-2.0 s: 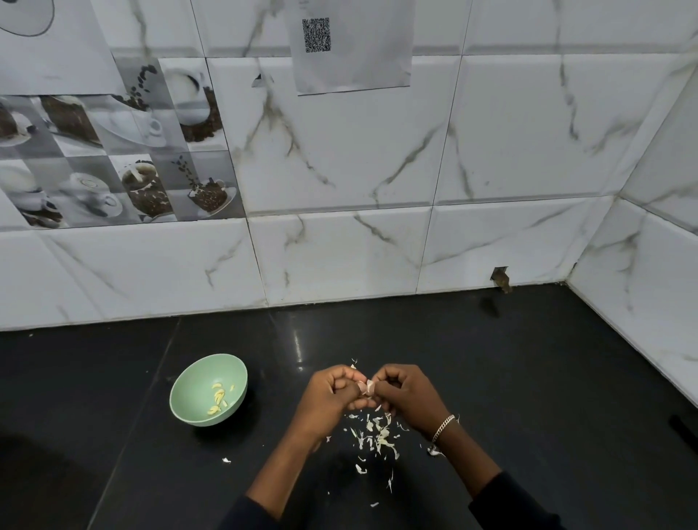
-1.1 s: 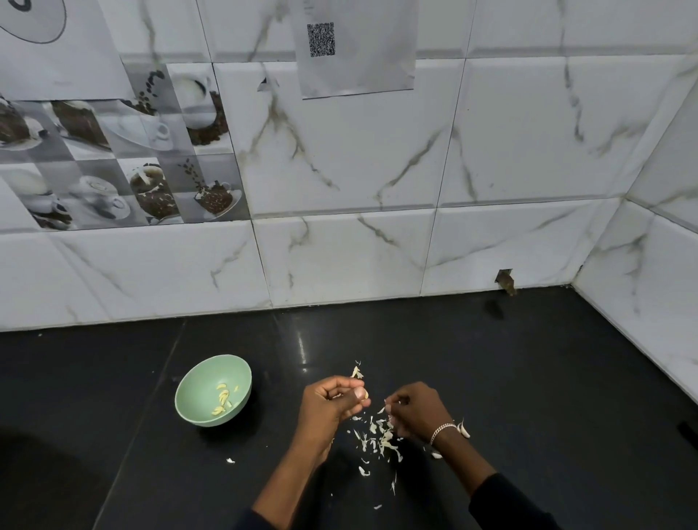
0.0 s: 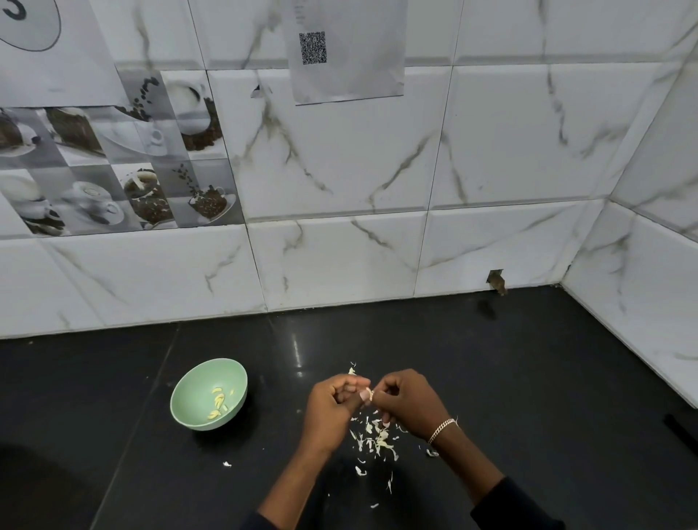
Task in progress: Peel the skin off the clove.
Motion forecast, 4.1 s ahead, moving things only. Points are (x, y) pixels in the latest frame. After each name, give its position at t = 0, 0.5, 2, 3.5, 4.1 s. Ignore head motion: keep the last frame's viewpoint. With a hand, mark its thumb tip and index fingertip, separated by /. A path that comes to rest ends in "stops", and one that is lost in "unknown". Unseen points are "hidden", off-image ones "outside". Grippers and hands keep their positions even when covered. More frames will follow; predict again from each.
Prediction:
small garlic clove: (368, 393) (366, 387) (369, 391) (358, 392) (352, 401)
left hand: (366, 393)/(369, 384) (364, 387)/(365, 377) (368, 392)/(368, 386) (354, 393)/(356, 391) (349, 406)/(349, 401)
right hand: (372, 396)/(376, 407) (371, 393)/(378, 400) (373, 384)/(376, 391) (391, 412)/(385, 414) (387, 422)/(393, 418)

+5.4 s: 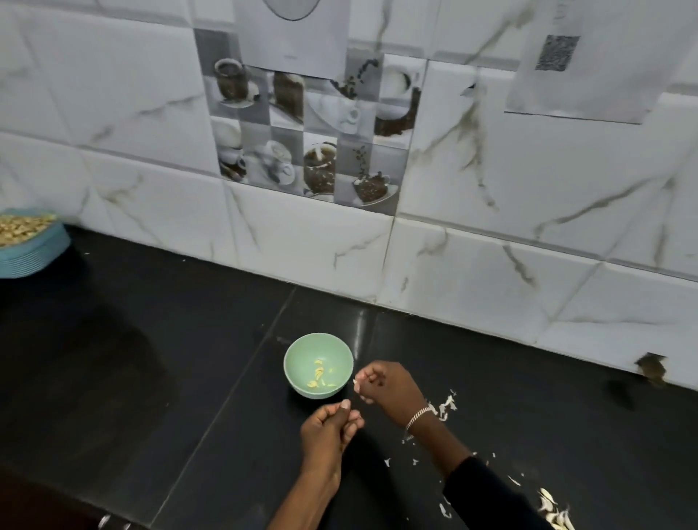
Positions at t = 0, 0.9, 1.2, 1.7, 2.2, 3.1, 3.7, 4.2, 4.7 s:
small garlic clove: hidden hidden hidden hidden (546, 498) (506, 460) (483, 450) (484, 450) (487, 444)
left hand: (350, 406)/(353, 410) (341, 401)/(344, 399) (416, 426)/(421, 426) (500, 489)/(503, 488) (494, 484)/(501, 486) (504, 461)/(503, 455) (476, 454)/(486, 451) (479, 450)/(487, 451) (483, 444)/(484, 444)
right hand: (360, 389)/(361, 387) (389, 359)/(388, 366) (486, 464)/(479, 468) (558, 511)/(557, 514) (555, 508)/(550, 513) (508, 462)/(506, 456) (485, 455)/(488, 463) (488, 451)/(490, 464) (495, 448)/(491, 463)

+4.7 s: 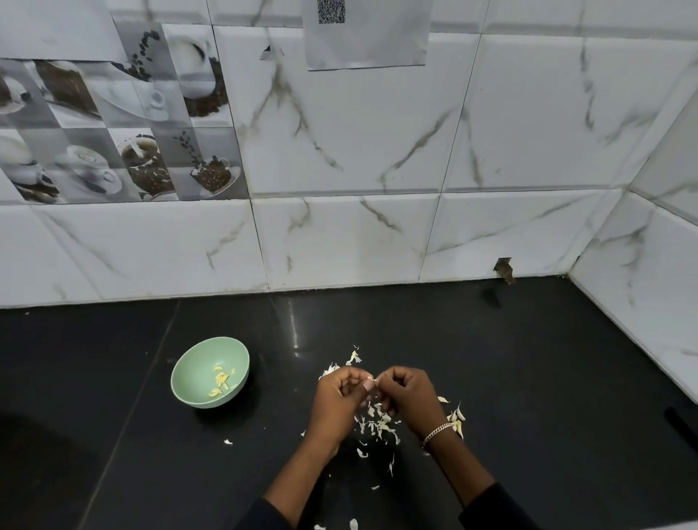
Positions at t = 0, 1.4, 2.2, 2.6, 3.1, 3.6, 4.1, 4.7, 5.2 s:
right hand: (380, 383)/(380, 396) (374, 384)/(374, 384) (373, 385)/(375, 388) (376, 384)/(377, 384) (378, 388)/(385, 390) (380, 382)/(384, 384) (382, 382)/(391, 386) (390, 376)/(394, 379) (395, 380)/(398, 385)

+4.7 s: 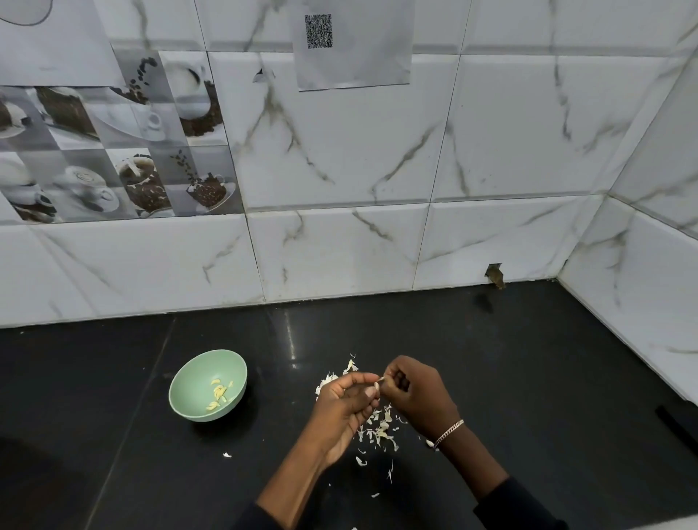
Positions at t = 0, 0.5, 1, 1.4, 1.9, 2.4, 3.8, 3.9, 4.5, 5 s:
small garlic clove: (377, 385) (371, 387) (369, 389) (369, 383) (371, 383) (372, 383) (378, 378) (379, 379) (362, 378) (344, 391)
left hand: (375, 398)/(376, 384) (366, 389)/(372, 383) (365, 392)/(368, 384) (369, 386)/(368, 374) (372, 384)/(372, 375) (369, 384)/(370, 377) (378, 376)/(379, 372) (379, 379)/(379, 374) (358, 384)/(361, 375) (339, 397)/(343, 389)
right hand: (385, 382)/(390, 385) (391, 387)/(394, 391) (376, 392)/(375, 398) (371, 386)/(374, 390) (370, 386)/(380, 394) (374, 382)/(380, 392) (381, 376)/(381, 386) (381, 375)/(381, 385) (392, 372)/(387, 388) (381, 389)/(389, 404)

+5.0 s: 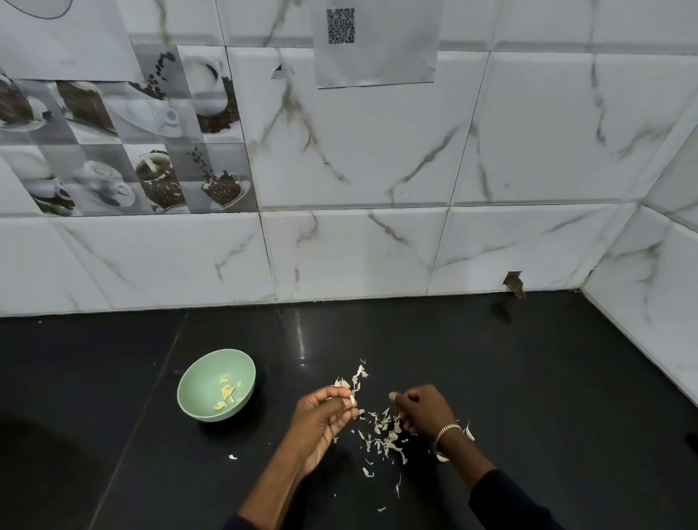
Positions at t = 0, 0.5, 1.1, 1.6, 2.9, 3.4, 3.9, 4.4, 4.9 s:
small garlic clove: (353, 400) (322, 402) (221, 379) hidden hidden hidden hidden hidden hidden
small garlic clove: hidden hidden hidden hidden (436, 410) (389, 413) (378, 410) (378, 407) (365, 398)
left hand: (348, 407)/(352, 398) (322, 406)/(316, 396) (193, 404)/(197, 396) (219, 391)/(223, 385) (395, 426)/(399, 425) (384, 415)/(388, 415) (371, 411)/(375, 412) (374, 410)/(375, 414) (361, 399)/(364, 398)
right hand: (391, 399)/(399, 415) (320, 400)/(315, 388) (236, 383)/(224, 383) (275, 380)/(271, 378) (440, 415)/(439, 416) (390, 413)/(394, 416) (382, 415)/(390, 397) (375, 410)/(395, 399) (368, 410)/(373, 406)

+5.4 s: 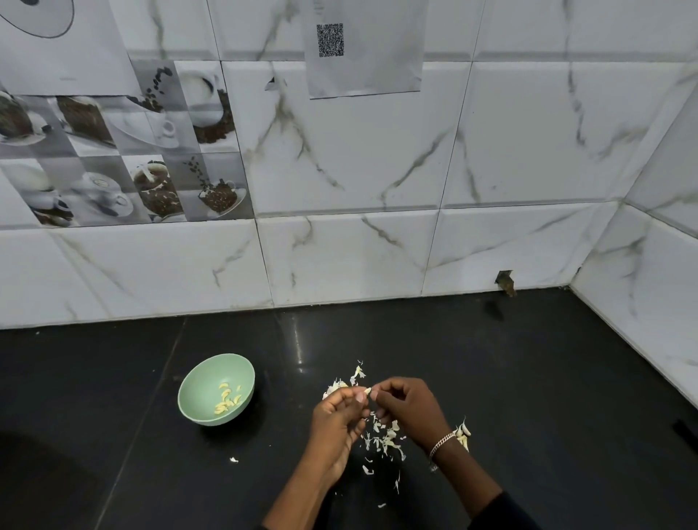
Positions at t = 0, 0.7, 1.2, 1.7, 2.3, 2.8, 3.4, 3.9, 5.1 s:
small garlic clove: (368, 391) (372, 400) (375, 394) (376, 392) (374, 392) (365, 392) (369, 394) (379, 402) (372, 394)
left hand: (366, 400)/(368, 395) (372, 403)/(372, 400) (370, 398)/(370, 396) (372, 396)/(382, 396) (371, 394)/(377, 402) (364, 397)/(369, 398) (365, 401)/(367, 396) (372, 407)/(376, 405) (367, 390)/(371, 395)
right hand: (375, 394)/(373, 397) (372, 400)/(374, 407) (376, 395)/(378, 404) (376, 395)/(381, 404) (377, 393)/(380, 403) (397, 391)/(400, 406) (405, 399)/(393, 410) (383, 404)/(382, 412) (393, 390)/(388, 405)

